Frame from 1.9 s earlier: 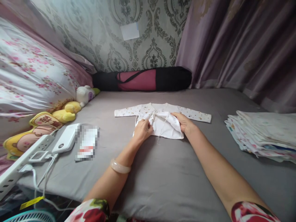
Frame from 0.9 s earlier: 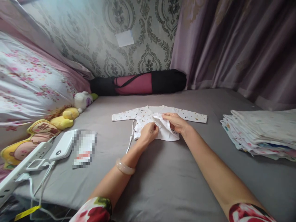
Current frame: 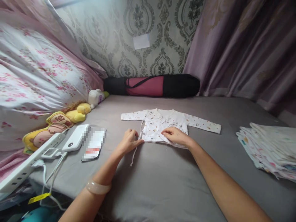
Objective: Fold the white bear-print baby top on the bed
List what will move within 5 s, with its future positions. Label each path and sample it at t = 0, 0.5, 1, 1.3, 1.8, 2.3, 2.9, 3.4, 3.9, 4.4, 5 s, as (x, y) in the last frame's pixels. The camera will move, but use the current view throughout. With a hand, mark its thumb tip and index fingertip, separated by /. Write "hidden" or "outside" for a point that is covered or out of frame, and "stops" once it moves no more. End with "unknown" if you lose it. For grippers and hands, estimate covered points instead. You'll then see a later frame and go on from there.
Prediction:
left hand: (142, 140)/(138, 137) (129, 134)/(131, 134) (120, 126)/(122, 126) (141, 112)/(145, 109) (143, 131)/(152, 125) (143, 130)/(141, 134) (142, 133)/(141, 136) (142, 135)/(141, 137) (141, 135)/(141, 137) (141, 135)/(142, 133) (151, 138)/(154, 138)

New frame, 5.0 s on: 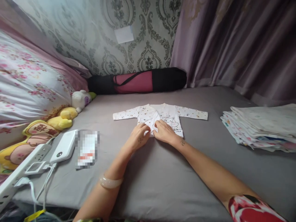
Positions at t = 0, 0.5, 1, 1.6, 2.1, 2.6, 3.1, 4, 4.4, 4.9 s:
left hand: (147, 133)/(150, 133) (150, 134)/(152, 136) (158, 121)/(160, 118) (157, 122)/(159, 116) (160, 122)/(164, 118) (184, 139)/(182, 137) (182, 136)/(180, 139) (167, 128)/(158, 121) (168, 128)/(158, 121) (153, 118)/(154, 119)
right hand: (155, 130)/(155, 128) (156, 125)/(153, 125) (156, 140)/(154, 140) (165, 134)/(167, 124) (175, 142)/(170, 144) (181, 117)/(178, 116) (180, 115)/(178, 116) (160, 114)/(164, 109) (160, 108)/(163, 104) (161, 124)/(162, 117)

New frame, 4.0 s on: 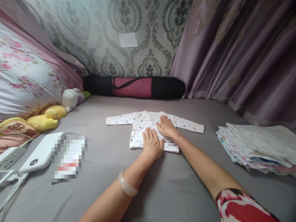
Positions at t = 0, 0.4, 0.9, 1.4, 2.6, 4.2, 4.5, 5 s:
left hand: (162, 139)/(154, 130) (164, 139)/(154, 130) (149, 127)/(149, 128) (135, 125)/(138, 121) (136, 125)/(140, 122) (160, 135)/(161, 129) (157, 137)/(156, 130) (157, 137)/(156, 130)
right hand: (157, 122)/(161, 117) (157, 116)/(160, 112) (157, 133)/(158, 126) (151, 135)/(152, 126) (139, 118)/(143, 113) (192, 108)/(188, 103) (158, 128)/(160, 122) unknown

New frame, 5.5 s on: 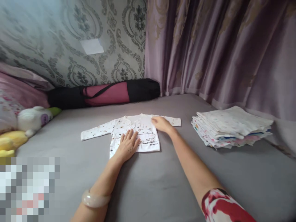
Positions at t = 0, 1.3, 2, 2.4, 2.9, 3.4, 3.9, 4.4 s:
left hand: (138, 140)/(137, 133) (155, 122)/(154, 117) (158, 124)/(157, 116) (153, 114)/(151, 113) (132, 113)/(135, 115) (137, 117)/(137, 116) (131, 121)/(128, 114) unknown
right hand: (153, 122)/(150, 121) (177, 113)/(175, 113) (165, 106)/(167, 107) (165, 108)/(165, 108) (151, 109)/(152, 108) (169, 105)/(157, 107) (157, 111)/(153, 113) (150, 125)/(151, 117)

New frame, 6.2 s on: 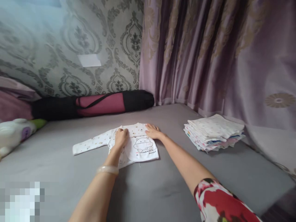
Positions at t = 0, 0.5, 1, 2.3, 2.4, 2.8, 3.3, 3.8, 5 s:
left hand: (127, 132)/(127, 131) (128, 148)/(127, 143) (128, 149)/(126, 143) (121, 152)/(122, 141) (121, 152)/(122, 142) (121, 152)/(122, 141) (127, 149)/(126, 140) (134, 153)/(130, 145) (99, 140)/(102, 140)
right hand: (146, 130)/(145, 125) (138, 129)/(141, 123) (137, 131)/(142, 125) (122, 136)/(123, 130) (122, 137)/(123, 130) (121, 136)/(124, 128) (129, 128)/(131, 124) (134, 128)/(138, 123) (121, 148)/(123, 138)

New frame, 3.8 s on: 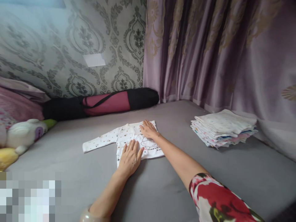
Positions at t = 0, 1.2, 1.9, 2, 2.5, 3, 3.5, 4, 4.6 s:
left hand: (142, 150)/(138, 142) (108, 138)/(111, 138) (113, 143)/(111, 140) (113, 143)/(111, 140) (112, 144)/(111, 140) (115, 144)/(116, 148) (119, 145)/(118, 151) (119, 147)/(118, 153) (117, 151)/(116, 156)
right hand: (141, 126)/(144, 121) (129, 145)/(130, 136) (126, 139)/(126, 138) (131, 135)/(129, 134) (128, 161)/(129, 160) (126, 156)/(127, 156) (139, 140)/(138, 142) (126, 137)/(127, 130) unknown

